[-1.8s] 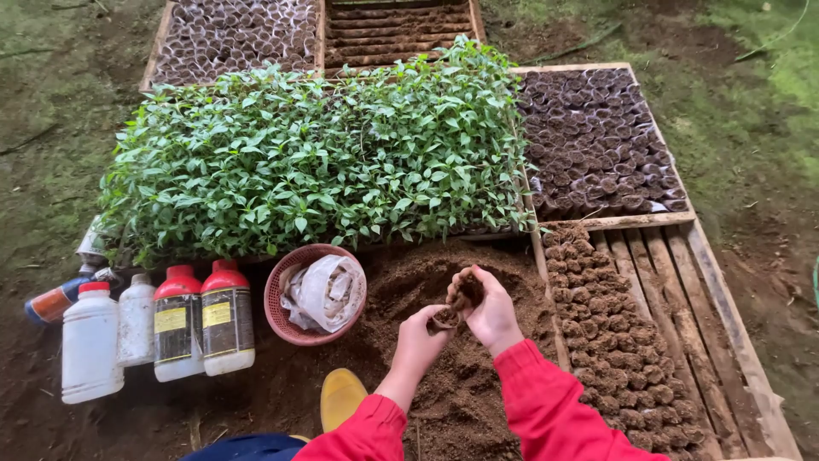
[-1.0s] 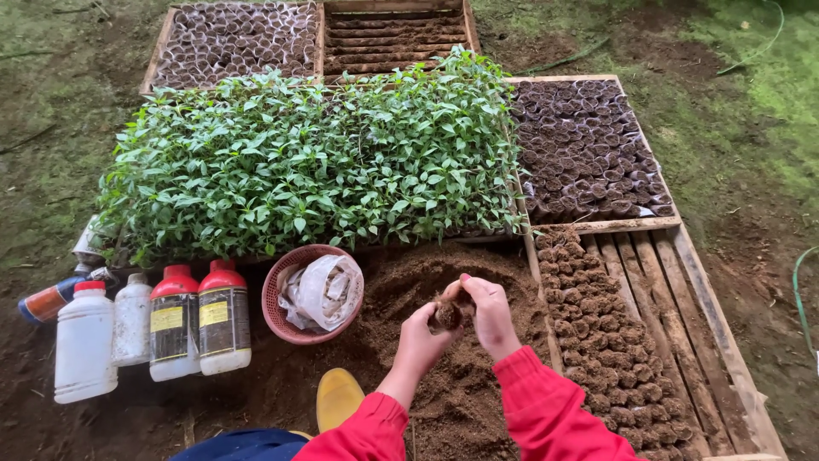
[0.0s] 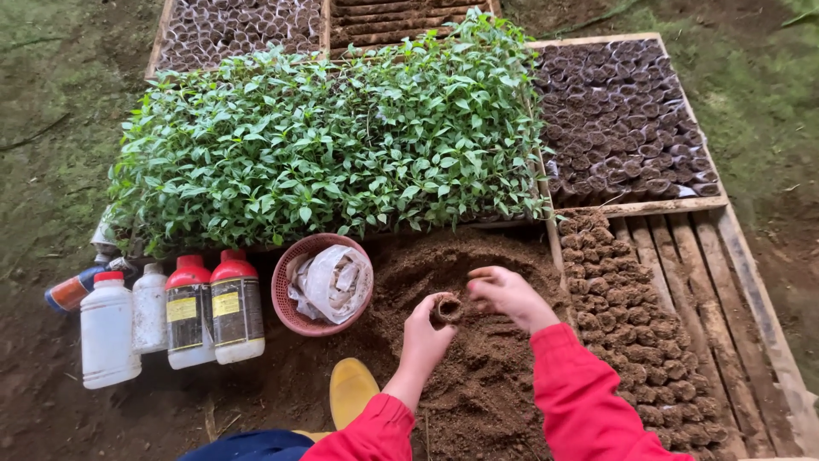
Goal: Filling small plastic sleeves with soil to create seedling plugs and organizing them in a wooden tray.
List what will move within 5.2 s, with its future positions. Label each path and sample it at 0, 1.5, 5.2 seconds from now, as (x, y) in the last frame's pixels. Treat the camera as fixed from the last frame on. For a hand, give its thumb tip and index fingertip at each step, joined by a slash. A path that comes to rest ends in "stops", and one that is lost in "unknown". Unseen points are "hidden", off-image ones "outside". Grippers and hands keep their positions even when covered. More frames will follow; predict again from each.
right hand: (470, 285)/(472, 274) (468, 299)/(449, 294) (423, 319)/(422, 317)

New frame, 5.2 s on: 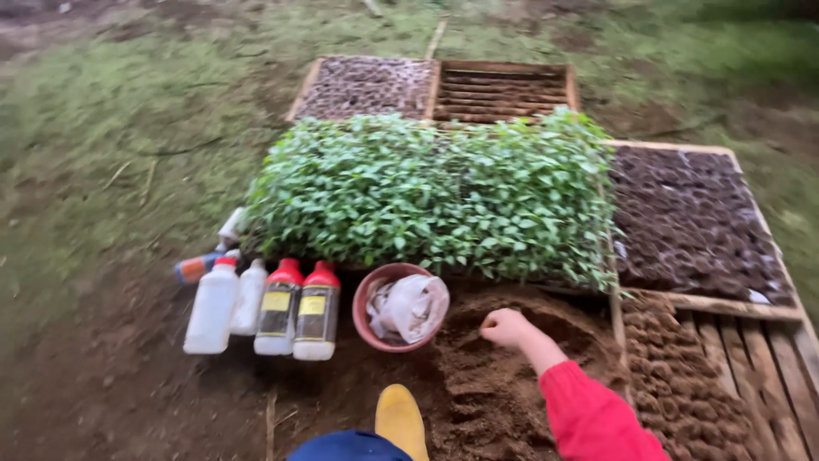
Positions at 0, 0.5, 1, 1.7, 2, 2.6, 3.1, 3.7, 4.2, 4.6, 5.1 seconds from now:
small clear plastic sleeve: hidden hidden hidden (474, 314) (489, 317) (490, 319) (492, 315) (492, 319) (495, 321) (492, 323) (487, 317)
white plastic bag of sleeves: (416, 307) (422, 289) (408, 299) stops
right hand: (486, 338)/(483, 338) (426, 310)/(426, 306) (424, 296)/(426, 289) (477, 324)/(484, 304) (500, 321)/(509, 303) (487, 327)/(493, 303) (501, 319)/(504, 303) (508, 310)/(506, 311) (502, 316)/(502, 310) stops

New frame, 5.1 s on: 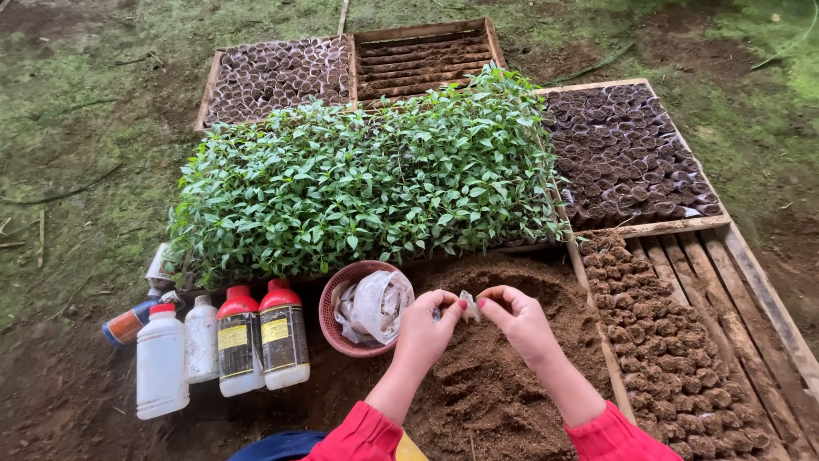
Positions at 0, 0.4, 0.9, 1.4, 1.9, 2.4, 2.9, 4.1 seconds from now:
small clear plastic sleeve: (468, 306) (472, 310) (461, 306) (457, 309) (442, 309) (455, 325) (474, 341) (490, 338)
left hand: (466, 304)/(464, 310) (457, 303)/(457, 308) (466, 311)/(456, 311) (445, 316)/(457, 309) (429, 310)/(440, 307) (442, 328)/(451, 320) (462, 341)/(464, 340) (487, 348)/(492, 343)
right hand: (478, 305)/(476, 298) (482, 303)/(478, 302) (467, 314)/(463, 306) (470, 304)/(466, 297) (475, 348)/(482, 329) (508, 340)/(514, 346) (513, 284)/(508, 295) (523, 290)/(514, 316)

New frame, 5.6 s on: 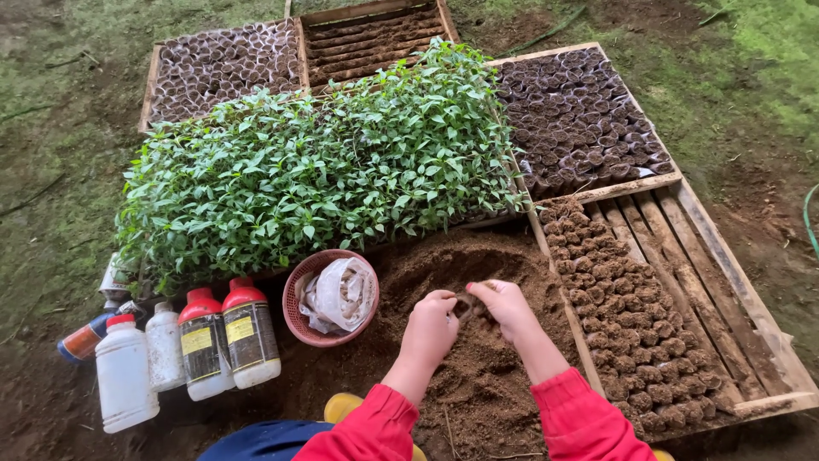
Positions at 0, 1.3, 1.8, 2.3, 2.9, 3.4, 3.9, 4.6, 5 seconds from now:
small clear plastic sleeve: (459, 309) (462, 296) (453, 302) (453, 305) (458, 309) (481, 322) (493, 321) (479, 304) (466, 278)
left hand: (451, 313)/(460, 304) (447, 309)/(453, 286) (463, 317)/(461, 293) (464, 317)/(459, 299) (467, 329)/(466, 296) (496, 348)/(484, 309) (503, 354)/(507, 311) (496, 331)/(500, 286) (474, 305)/(479, 270)
right hand: (470, 287)/(473, 295) (473, 296)/(471, 286) (479, 263)/(472, 263) (474, 257)/(459, 272) (468, 306)/(469, 285) (530, 308)/(521, 302) (534, 322)/(529, 308) (511, 288)/(507, 281) (499, 280)/(496, 272)

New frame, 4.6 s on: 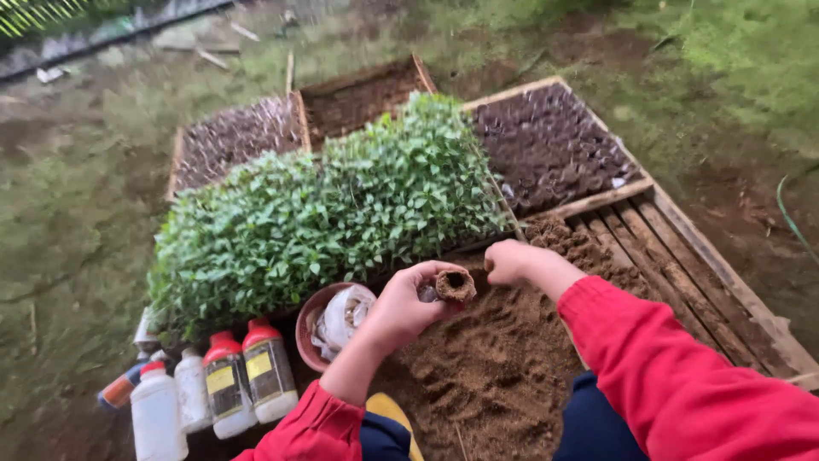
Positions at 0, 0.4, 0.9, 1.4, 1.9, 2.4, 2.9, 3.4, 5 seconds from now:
small clear plastic sleeve: (450, 286) (438, 265) (436, 253) (446, 269) (451, 279) (462, 282) (456, 272) (460, 277) (587, 218)
left hand: (467, 307)/(468, 269) (447, 288)/(450, 257) (444, 270)/(448, 246) (452, 287)/(450, 266) (465, 299)/(461, 280) (470, 301)/(468, 279) (461, 290)/(463, 269) (456, 293)/(463, 277) (482, 301)/(474, 307)
right hand: (495, 279)/(493, 273) (490, 276)/(488, 269) (475, 324)/(472, 310) (475, 242)/(473, 253) (451, 253)/(462, 251) (475, 213)/(482, 241) (456, 261)/(473, 256) (484, 220)/(473, 236) (601, 227)/(586, 230)

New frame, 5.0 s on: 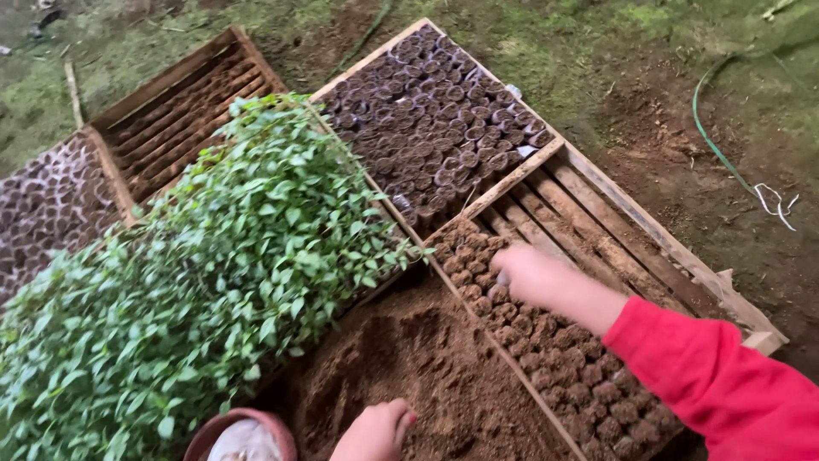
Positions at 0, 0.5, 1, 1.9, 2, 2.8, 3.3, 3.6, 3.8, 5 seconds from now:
small clear plastic sleeve: (499, 277) (540, 253) (542, 255) hidden hidden hidden hidden hidden hidden hidden
small clear plastic sleeve: hidden hidden hidden outside outside outside outside (284, 448) (273, 448) (278, 436)
right hand: (519, 286)/(502, 291) (549, 253)/(542, 246) (566, 258)/(534, 249) outside outside (303, 445)/(302, 450) (301, 421)/(306, 426) (305, 452)/(308, 442) (295, 448)/(303, 445) (395, 427)/(376, 407)

